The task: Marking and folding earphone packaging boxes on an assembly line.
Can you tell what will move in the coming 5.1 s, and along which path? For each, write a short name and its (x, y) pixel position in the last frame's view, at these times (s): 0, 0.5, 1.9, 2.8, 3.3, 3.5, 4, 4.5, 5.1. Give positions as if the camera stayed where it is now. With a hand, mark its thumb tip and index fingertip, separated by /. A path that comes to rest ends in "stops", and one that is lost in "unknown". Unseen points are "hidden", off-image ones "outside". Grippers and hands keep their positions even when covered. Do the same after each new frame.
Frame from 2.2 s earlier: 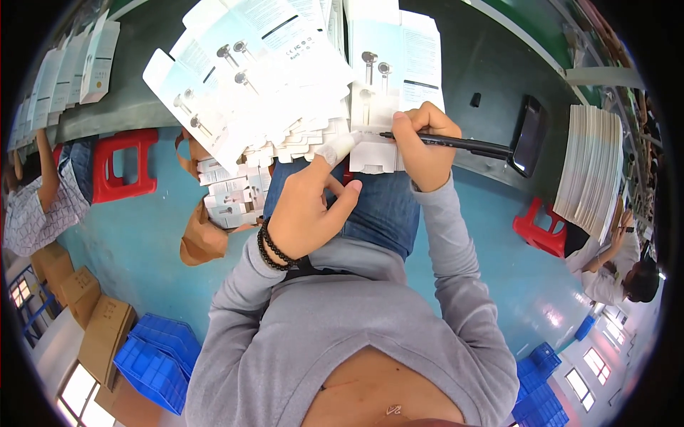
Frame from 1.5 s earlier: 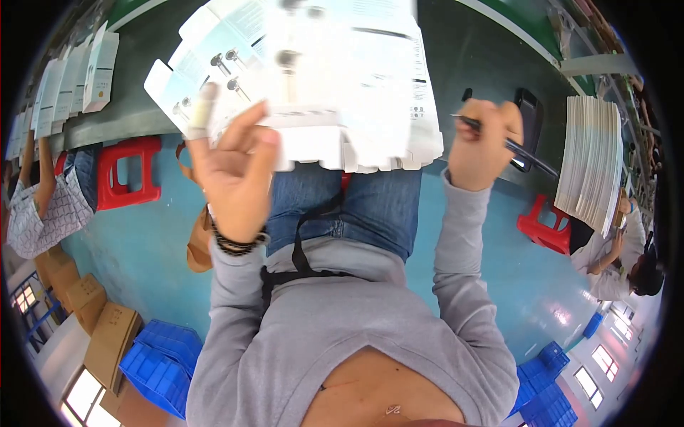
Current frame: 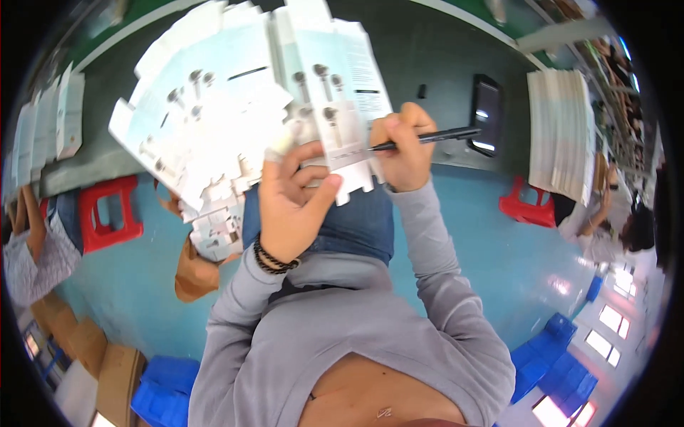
black marker pen: (425, 138) (429, 137) (454, 138) (376, 142) (407, 156) (415, 158) (468, 138) (377, 142) (393, 140)
flat earphone box: (344, 101) (222, 85) (217, 96) hidden hidden hidden hidden hidden hidden
flat earphone box: hidden (336, 98) (334, 97) (227, 96) (227, 96) (227, 96) hidden hidden hidden
flat earphone box: hidden hidden hidden (333, 97) (345, 108) (349, 110) (280, 97) (213, 91) (213, 91)
left hand: (335, 185)/(301, 132) (193, 160)/(144, 133) (299, 173)/(257, 124) (318, 196)/(302, 153) (315, 200)/(295, 161) (323, 207)/(299, 159) (244, 189)/(188, 143) (212, 172)/(173, 141) (314, 201)/(293, 156)
right hand: (389, 119)/(410, 138) (381, 111)/(396, 132) (424, 108)/(437, 130) (324, 131)/(345, 145) (357, 143)/(378, 159) (373, 140)/(395, 157) (426, 106)/(436, 126) (323, 133)/(345, 147) (341, 129)/(361, 145)

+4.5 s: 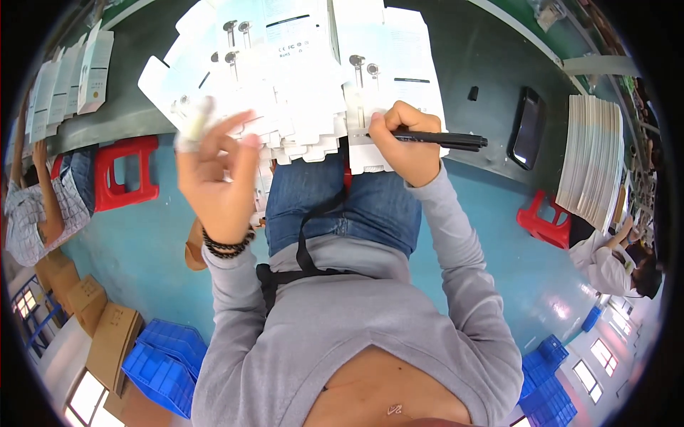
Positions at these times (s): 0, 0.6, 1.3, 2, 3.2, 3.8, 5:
black marker pen: (430, 138) (446, 138) (515, 152) (424, 132) (515, 175) (427, 138) (462, 148)
flat earphone box: (389, 84) (389, 84) (400, 83) (252, 49) hidden hidden hidden
flat earphone box: hidden hidden hidden (388, 81) (336, 59) (287, 55) hidden
flat earphone box: hidden hidden hidden hidden hidden (392, 81) (276, 48)
left hand: (256, 140)/(217, 101) (358, 187)/(342, 136) (369, 182)/(321, 109) (329, 182)/(325, 156) (263, 143)/(203, 87) (308, 173)/(296, 131) (253, 136)/(199, 90)
right hand: (376, 119)/(396, 136) (394, 118)/(413, 138) (495, 114)/(499, 140) (369, 112)/(389, 131) (493, 123)/(495, 150) (373, 117)/(392, 134) (407, 122)/(421, 139)

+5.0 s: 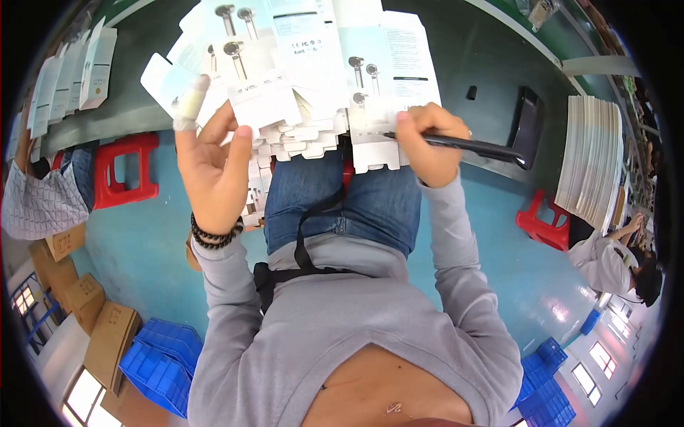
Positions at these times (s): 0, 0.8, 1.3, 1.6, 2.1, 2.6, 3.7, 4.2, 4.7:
black marker pen: (457, 143) (454, 135) (538, 150) (434, 136) (422, 137) (477, 143) (435, 128) (485, 138) (433, 131)
flat earphone box: (276, 45) (290, 51) (290, 51) hidden hidden hidden hidden hidden hidden
flat earphone box: (390, 84) (396, 86) (377, 75) (273, 48) (281, 53) (281, 53) hidden hidden hidden
flat earphone box: hidden hidden hidden (390, 82) (390, 82) (400, 90) (273, 52) (273, 52) hidden
flat earphone box: hidden hidden hidden hidden hidden hidden (393, 78) (404, 83) (272, 48)
left hand: (251, 129)/(200, 84) (362, 186)/(353, 143) (339, 162)/(266, 97) (224, 115)/(178, 80) (353, 186)/(342, 142) (391, 174)/(352, 106) (365, 184)/(354, 139) (386, 165)/(364, 111) (234, 124)/(200, 95)
right hand: (403, 117)/(417, 135) (407, 114)/(422, 134) (521, 112)/(520, 139) (381, 118)/(399, 135) (372, 117)/(392, 132) (454, 113)/(463, 136) (384, 110)/(401, 127) (465, 109)/(472, 133) (379, 116)/(396, 131)

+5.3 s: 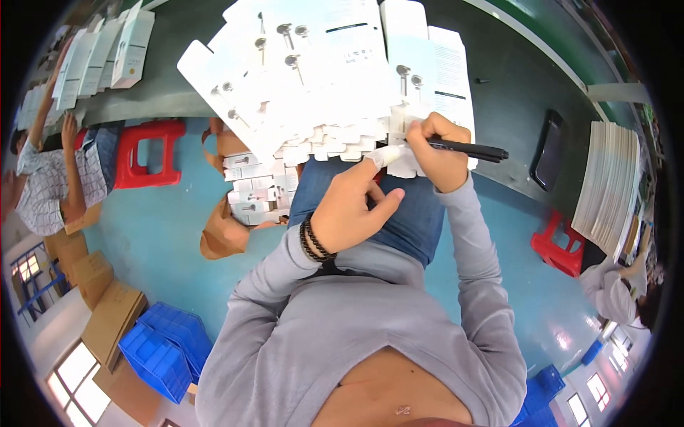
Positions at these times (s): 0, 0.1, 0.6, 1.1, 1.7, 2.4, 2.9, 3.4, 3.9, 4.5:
black marker pen: (455, 147) (454, 143) (506, 160) (508, 153) (470, 142) (476, 143) (489, 172) (460, 207) (504, 206) (462, 146)
flat earphone box: (432, 96) (432, 96) (433, 85) (309, 41) (310, 50) (310, 50) (310, 50) (310, 50) hidden hidden
flat earphone box: hidden hidden hidden (430, 95) (430, 95) (430, 95) (425, 100) (434, 104) (368, 63) (310, 49)
left hand: (396, 196)/(392, 150) (392, 194)/(386, 154) (431, 189)/(414, 129) (272, 127)/(231, 86) (388, 199)/(388, 156) (412, 198)/(406, 148) (399, 195)/(379, 137) (405, 206)/(380, 146) (293, 120)/(241, 64) (314, 140)/(282, 96)
right hand: (411, 124)/(427, 141) (414, 124)/(427, 140) (491, 128)/(495, 150) (483, 114)/(490, 140) (426, 125)/(445, 146) (433, 127)/(450, 147) (466, 142)/(461, 147) (433, 190)/(444, 172) (484, 178)/(472, 149) (421, 127)/(437, 143)

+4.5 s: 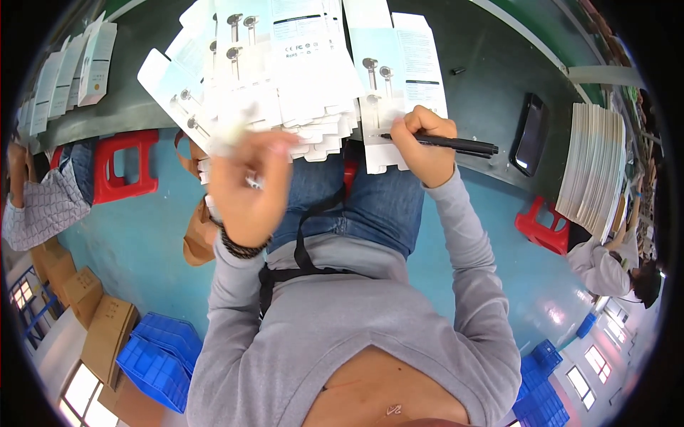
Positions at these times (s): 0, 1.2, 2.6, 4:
black marker pen: (440, 141) (544, 157) (475, 141) (456, 132)
flat earphone box: (400, 88) (399, 64) (274, 43) hidden
flat earphone box: hidden hidden (407, 91) (279, 48)
left hand: (285, 146)/(249, 103) (343, 152)/(309, 93) (386, 185)/(364, 130) (374, 192)/(371, 150)
right hand: (397, 123)/(414, 138) (554, 138)/(532, 128) (447, 113)/(454, 134) (412, 112)/(427, 132)

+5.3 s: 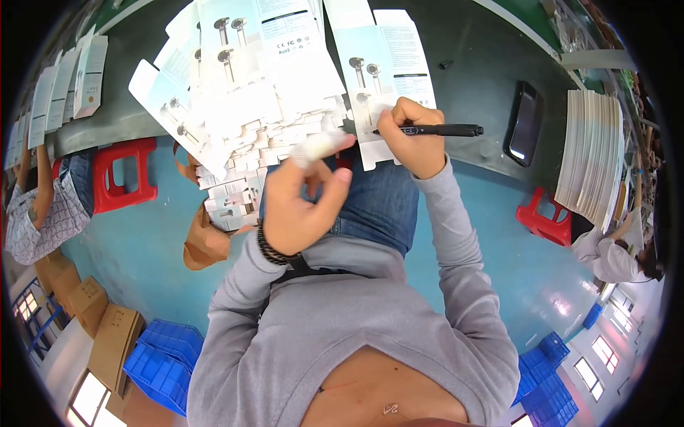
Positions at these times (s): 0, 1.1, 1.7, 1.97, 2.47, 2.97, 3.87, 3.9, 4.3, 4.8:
black marker pen: (430, 130) (450, 184) (467, 136) (439, 130) (434, 130) (486, 146) (472, 173) (467, 184) (484, 215) (470, 216)
small black pen cap: (446, 64) (446, 64) (446, 64) (446, 64) (446, 64) (446, 64) (417, 107) (410, 122) (380, 144) (408, 162)
flat earphone box: (389, 83) (398, 80) (246, 55) (254, 59) (254, 59) (254, 59) hidden hidden hidden hidden
flat earphone box: hidden hidden (388, 83) (388, 83) (388, 83) (401, 89) (266, 47) stops
left hand: (335, 174)/(330, 134) (364, 180)/(339, 123) (206, 128)/(142, 87) (216, 122)/(144, 86) (365, 184)/(346, 135) (402, 168)/(369, 106) (378, 120)/(349, 50) (386, 119)/(357, 51) (372, 115)/(337, 53) (384, 130)/(354, 65)
right hand: (384, 115)/(403, 130) (411, 166)/(423, 149) (421, 113)/(421, 127) (387, 116)/(406, 130) (385, 118)/(404, 130) (474, 117)/(462, 132) (432, 117)/(434, 113) (422, 131)/(429, 125) (460, 236)/(437, 165) (448, 185)/(446, 173)

